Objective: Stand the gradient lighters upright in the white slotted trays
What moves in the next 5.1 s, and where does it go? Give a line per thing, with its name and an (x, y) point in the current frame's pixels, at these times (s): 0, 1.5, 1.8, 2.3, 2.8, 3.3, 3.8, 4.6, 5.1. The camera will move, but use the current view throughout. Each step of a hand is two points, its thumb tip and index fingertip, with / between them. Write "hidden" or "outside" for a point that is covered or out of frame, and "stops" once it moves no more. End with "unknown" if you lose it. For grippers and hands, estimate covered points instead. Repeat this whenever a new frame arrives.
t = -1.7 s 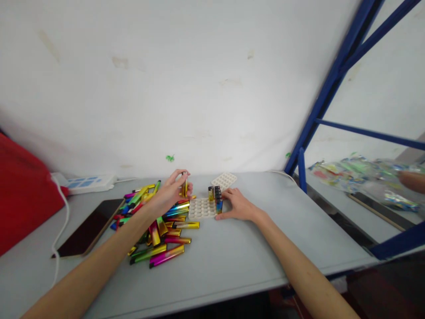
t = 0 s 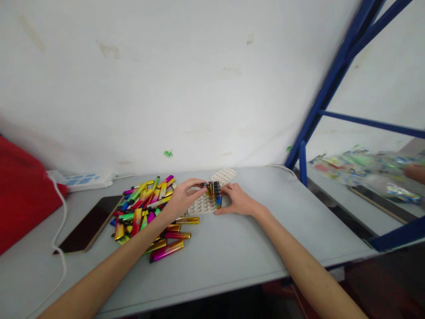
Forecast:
silver-gold gradient lighter: hidden (167, 171) (187, 188) (193, 198) (191, 197) (193, 197) (202, 197) (211, 193) (211, 194)
left hand: (207, 190)/(208, 187) (173, 173)/(173, 171) (193, 188)/(191, 186) (203, 189)/(202, 198) (195, 191)/(189, 206) (195, 185)/(197, 202) (207, 193)/(205, 191) (213, 198)/(211, 188) (175, 190)/(174, 189)

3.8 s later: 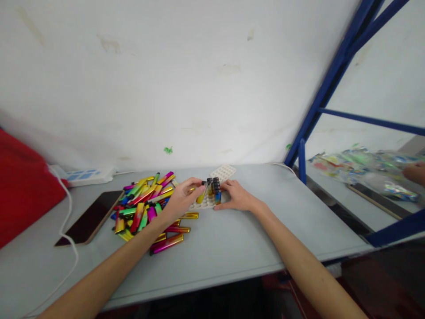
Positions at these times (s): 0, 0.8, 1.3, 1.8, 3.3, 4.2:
silver-gold gradient lighter: (201, 192) (210, 189) stops
left hand: (206, 188)/(204, 186) (212, 193)/(210, 184) (174, 186)/(174, 184) (174, 191)/(170, 190) (189, 182)/(186, 202) (192, 181)/(187, 205)

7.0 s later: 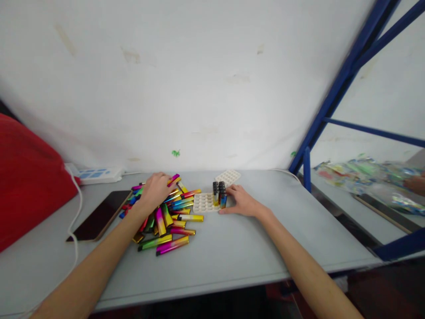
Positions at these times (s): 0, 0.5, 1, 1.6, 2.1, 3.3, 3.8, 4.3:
magenta-gold gradient lighter: hidden (171, 178) (193, 182) (195, 197) (194, 195) (213, 201) (218, 201) (217, 200)
left hand: (176, 181)/(173, 182) (172, 176)/(171, 178) (194, 181)/(194, 183) (204, 187)/(203, 199) (205, 189)/(195, 202) (215, 198)/(218, 196) (218, 201)/(222, 197) (215, 202)/(217, 187)

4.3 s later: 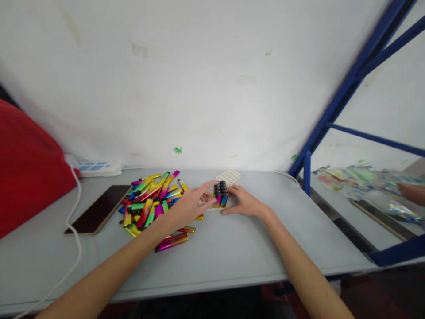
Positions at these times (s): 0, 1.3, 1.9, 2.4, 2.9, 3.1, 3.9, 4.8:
red-gold gradient lighter: hidden (185, 187) (195, 184) (195, 192) (193, 195) (194, 195) (209, 190) (210, 189)
left hand: (216, 200)/(218, 186) (190, 192)/(187, 192) (194, 173)/(195, 174) (198, 178)/(203, 193) (199, 186)/(195, 200) (199, 185)/(195, 199) (208, 188)/(210, 187) (179, 183)/(181, 183)
right hand: (223, 215)/(221, 193) (240, 177)/(243, 201) (233, 185)/(232, 186) (240, 178)/(240, 200) (234, 183)/(229, 191) (231, 196)/(226, 191) (218, 215)/(219, 191) (218, 216)/(221, 194)

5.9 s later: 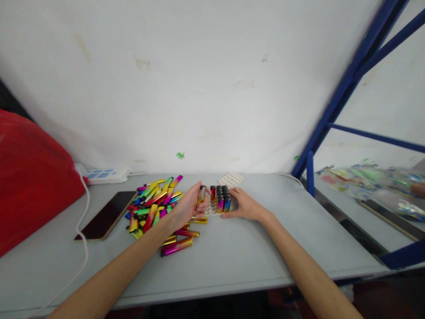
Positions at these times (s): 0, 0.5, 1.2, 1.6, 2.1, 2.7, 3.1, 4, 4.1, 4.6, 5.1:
silver-gold gradient lighter: (202, 198) (198, 198) (208, 194) (212, 195) stops
magenta-gold gradient lighter: (177, 181) (177, 181) (177, 181) (177, 181) (177, 181) (177, 180) (176, 167) (161, 174) (160, 176) (168, 186) (173, 190)
left hand: (205, 183)/(209, 196) (203, 188)/(199, 203) (212, 191)/(211, 194) (213, 195)/(215, 192) (212, 196)/(220, 188) (177, 177)/(172, 177) (180, 167)/(180, 166) (165, 175)/(162, 170) (165, 177)/(163, 172) (168, 174)/(170, 189) (175, 179)/(176, 193)

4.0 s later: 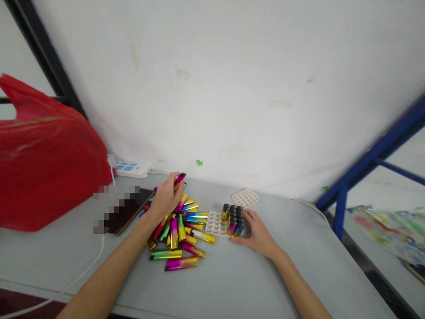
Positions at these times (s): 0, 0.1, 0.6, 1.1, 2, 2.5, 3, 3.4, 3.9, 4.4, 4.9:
magenta-gold gradient lighter: (179, 180) (178, 182) (184, 195) (188, 201) (224, 217) stops
red-gold gradient lighter: hidden hidden hidden hidden hidden hidden hidden hidden (187, 202) (207, 210) (200, 212)
left hand: (182, 183)/(181, 176) (182, 185)/(181, 179) (186, 184)/(185, 199) (192, 192)/(191, 206) (226, 216)/(227, 212) (228, 220)/(231, 217) (193, 196)/(191, 193) (176, 204)/(177, 199) (192, 196)/(187, 193) (210, 216)/(211, 206) (206, 203)/(206, 217)

